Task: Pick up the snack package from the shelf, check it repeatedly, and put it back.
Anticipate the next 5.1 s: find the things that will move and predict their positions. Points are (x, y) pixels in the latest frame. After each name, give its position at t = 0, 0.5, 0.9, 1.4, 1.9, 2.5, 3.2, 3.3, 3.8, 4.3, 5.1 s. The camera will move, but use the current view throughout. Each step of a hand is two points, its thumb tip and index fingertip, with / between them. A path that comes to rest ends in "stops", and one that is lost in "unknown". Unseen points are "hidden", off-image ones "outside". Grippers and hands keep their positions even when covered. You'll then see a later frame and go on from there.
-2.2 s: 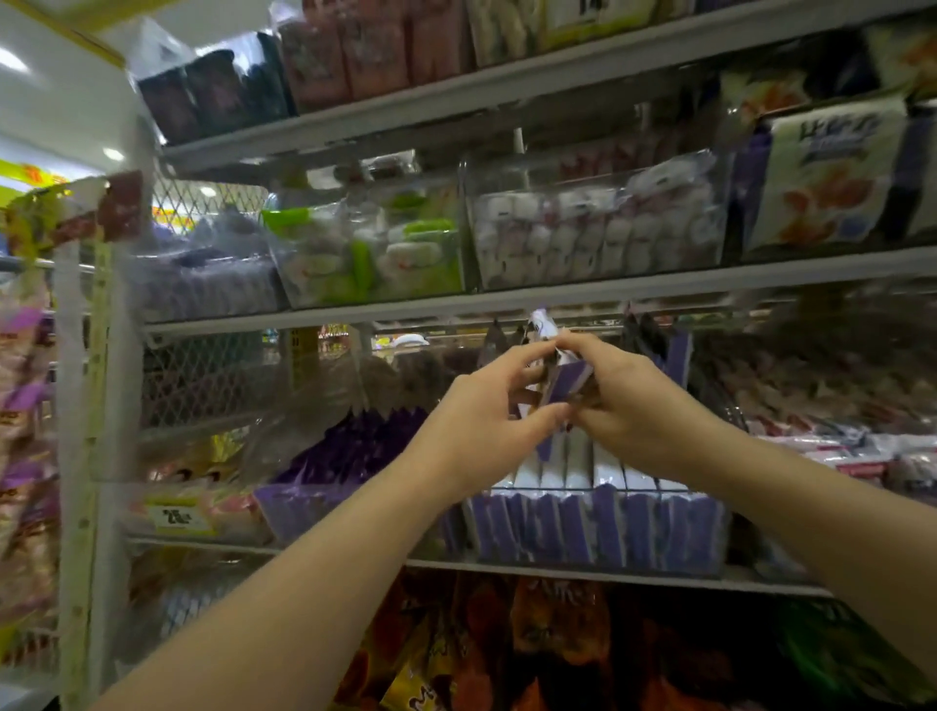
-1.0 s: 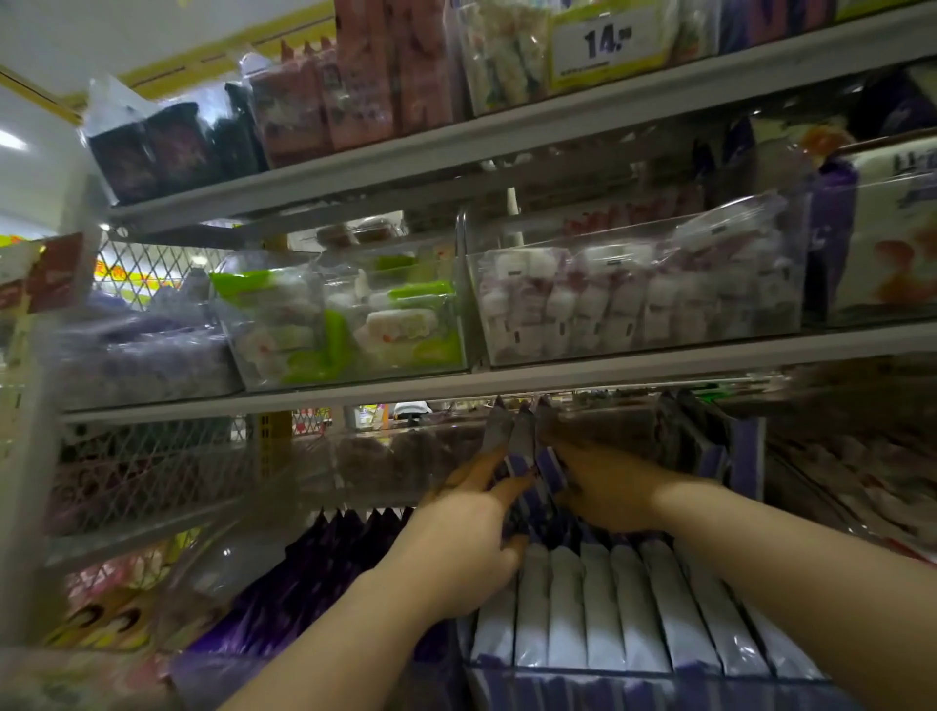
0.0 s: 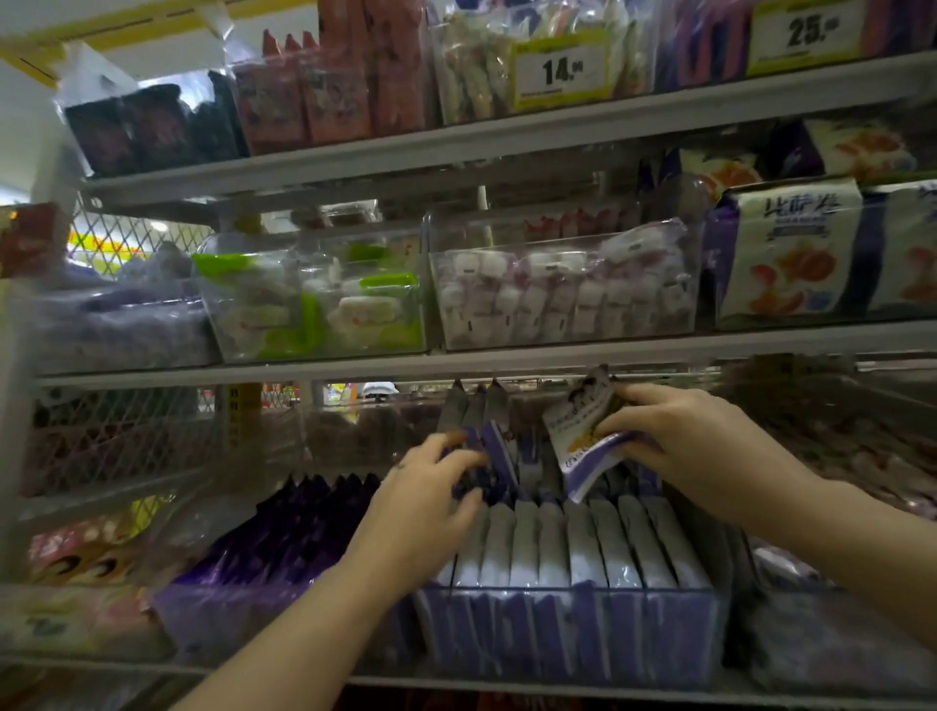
purple and white seaweed roll snack packet: (589, 435) (395, 621) outside outside outside outside outside outside outside outside outside
left hand: (482, 482)/(489, 443) (372, 509)/(378, 506) outside/(276, 650) outside outside outside outside outside outside outside outside
right hand: (606, 444)/(584, 428) (451, 691)/(427, 620) outside/(347, 707) outside outside outside outside outside outside outside outside

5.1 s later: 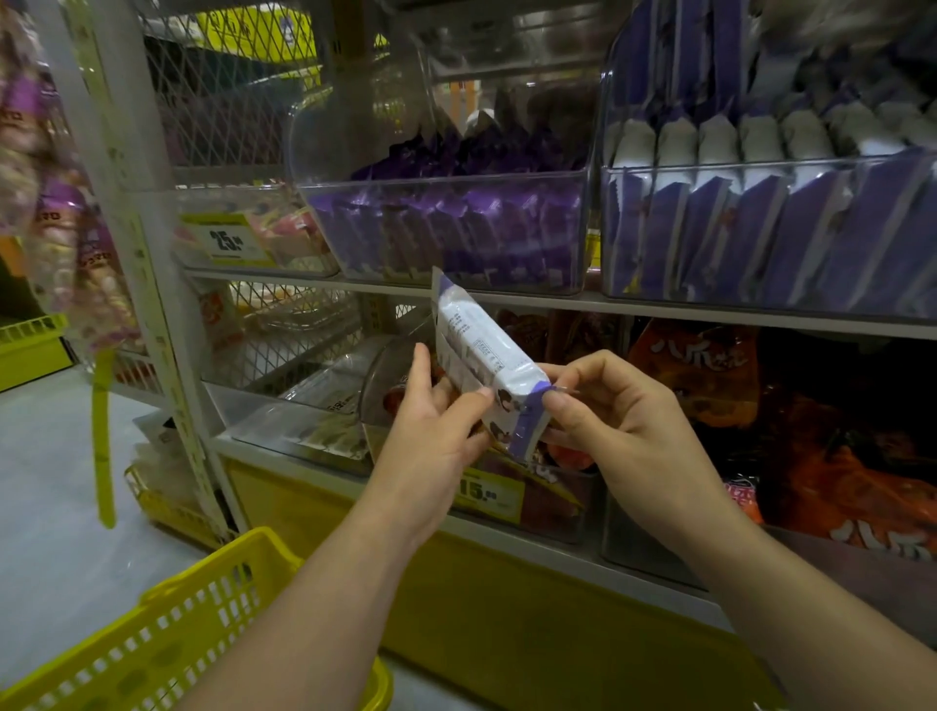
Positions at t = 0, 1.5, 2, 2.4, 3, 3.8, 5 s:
purple and white seaweed roll snack packet: (489, 367) (484, 348) (496, 308) (803, 68) outside outside outside
left hand: (494, 392)/(423, 338) (485, 399)/(459, 327) (531, 332)/(474, 255) (736, 3)/outside (723, 9)/outside outside (757, 45)/outside
right hand: (543, 397)/(551, 407) (576, 380)/(586, 373) (527, 419)/(514, 303) (825, 50)/outside outside outside (786, 114)/(795, 118)

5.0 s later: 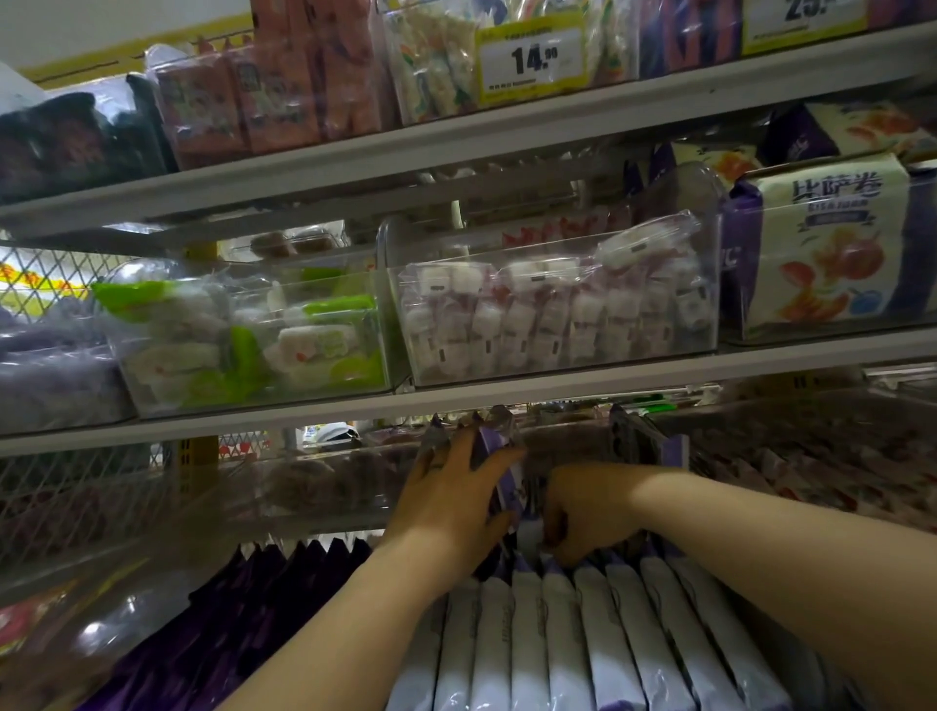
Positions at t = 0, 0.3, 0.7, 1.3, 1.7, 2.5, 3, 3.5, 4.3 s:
purple and white seaweed roll snack packet: (499, 462) (501, 457) (504, 458) (507, 460) (515, 478) (553, 510) stops
purple and white seaweed roll snack packet: hidden hidden (565, 504) (588, 485) (642, 548) (668, 581) (668, 581) (653, 572) outside
left hand: (511, 504)/(521, 434) (504, 498)/(523, 435) (510, 495)/(527, 445) (514, 492)/(531, 454) (514, 506)/(531, 467) (539, 503)/(542, 472) (505, 528)/(542, 486) (499, 538)/(533, 525) (387, 676)/(436, 674)
right hand: (550, 556)/(561, 548) (547, 525)/(553, 532) (552, 451)/(564, 463) (548, 504)/(562, 449) (624, 555)/(612, 491) (559, 491)/(558, 496) (564, 523)/(540, 504) (675, 680)/(605, 571) outside

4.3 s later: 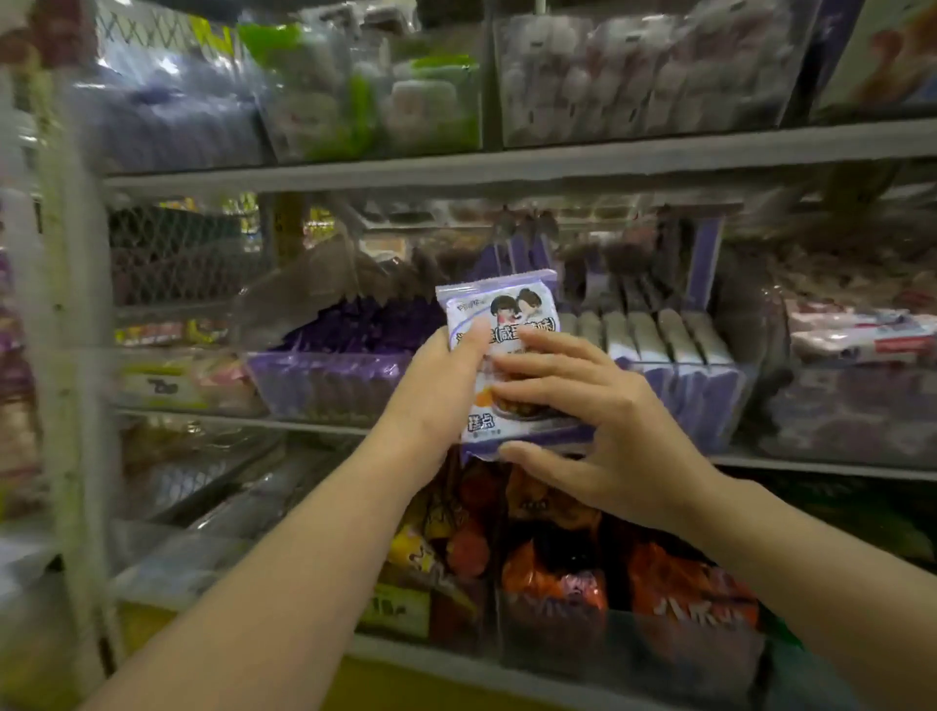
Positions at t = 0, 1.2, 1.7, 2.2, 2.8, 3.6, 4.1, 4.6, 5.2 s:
purple and white seaweed roll snack packet: (512, 362) (423, 573) (410, 571) (414, 533) (427, 520) (424, 526) (416, 520) (410, 510) (390, 518)
left hand: (479, 318)/(507, 329) (398, 508)/(418, 511) (361, 491)/(397, 491) (380, 576)/(397, 522) (387, 596)/(392, 502) (373, 538)/(371, 513) (353, 527)/(351, 495) (383, 537)/(389, 500) (345, 539)/(352, 490)
right hand: (500, 447)/(486, 383) (444, 501)/(421, 508) (450, 488)/(405, 515) (441, 531)/(407, 550) (456, 518)/(419, 531) (438, 543)/(409, 540) (437, 524)/(417, 531) (449, 501)/(435, 501) (468, 495)/(451, 493)

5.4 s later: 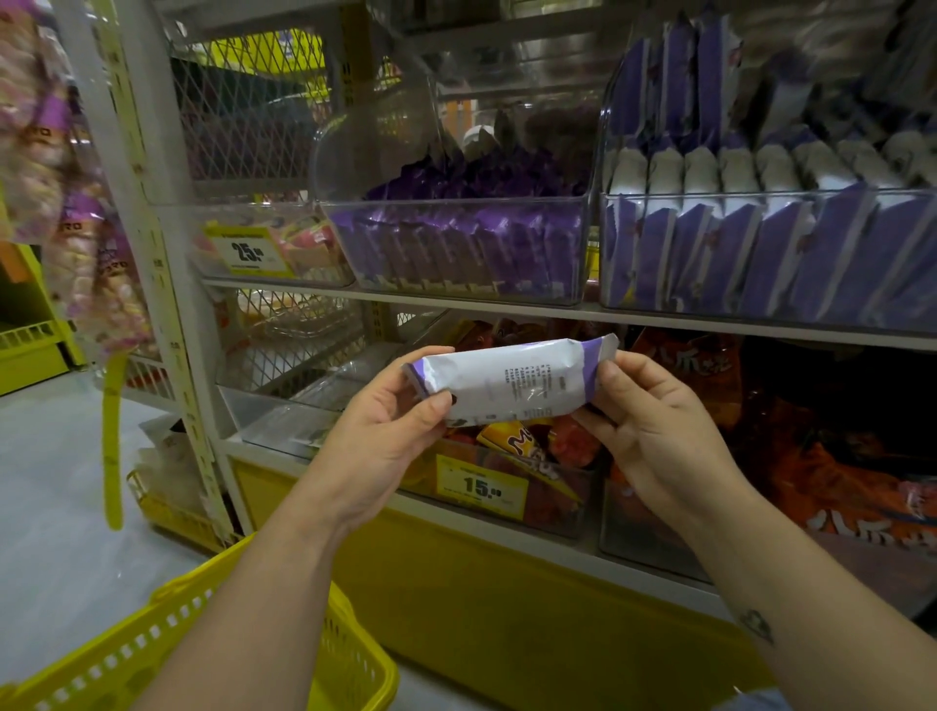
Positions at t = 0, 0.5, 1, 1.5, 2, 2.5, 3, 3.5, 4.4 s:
purple and white seaweed roll snack packet: (509, 381) (510, 412) (540, 412) (533, 373) (564, 406) (551, 423) (530, 441) (541, 437) outside
left hand: (449, 400)/(458, 356) (427, 365)/(452, 389) (468, 408)/(491, 424) (465, 396)/(498, 401) (530, 460)/(523, 501) (533, 451)/(522, 382) (506, 430)/(501, 424) (514, 409)/(510, 438) (884, 201)/(768, 70)
right hand: (600, 368)/(578, 362) (587, 367)/(568, 379) (588, 412)/(576, 394) (625, 336)/(569, 336) (597, 360)/(572, 338) (551, 383)/(544, 345) (531, 400)/(517, 356) (553, 391)/(515, 362) (747, 331)/(712, 92)

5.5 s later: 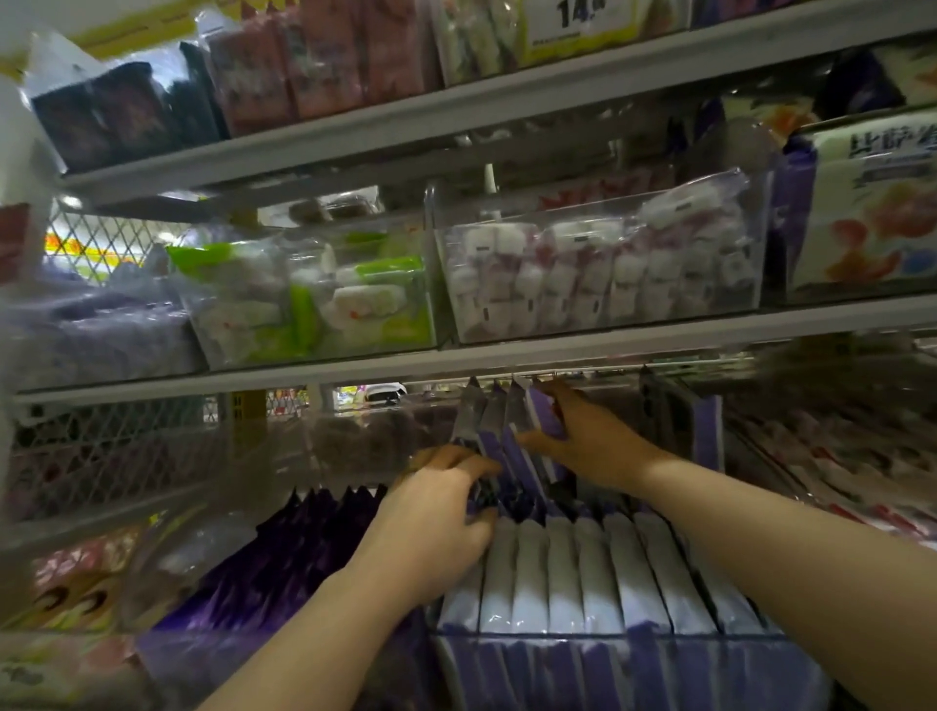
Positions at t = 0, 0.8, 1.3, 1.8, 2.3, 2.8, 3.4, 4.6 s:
purple and white seaweed roll snack packet: hidden hidden hidden (617, 449) (644, 413) (598, 486) outside outside
left hand: (496, 500)/(506, 455) (495, 497)/(504, 465) (493, 496)/(504, 469) (562, 492)/(589, 423) (581, 494)/(629, 397) (501, 440)/(545, 460) outside outside
right hand: (508, 436)/(520, 377) (601, 467)/(608, 470) (616, 476)/(620, 489) (623, 411)/(614, 394) (672, 364)/(670, 380) (730, 498)/(735, 505) outside outside

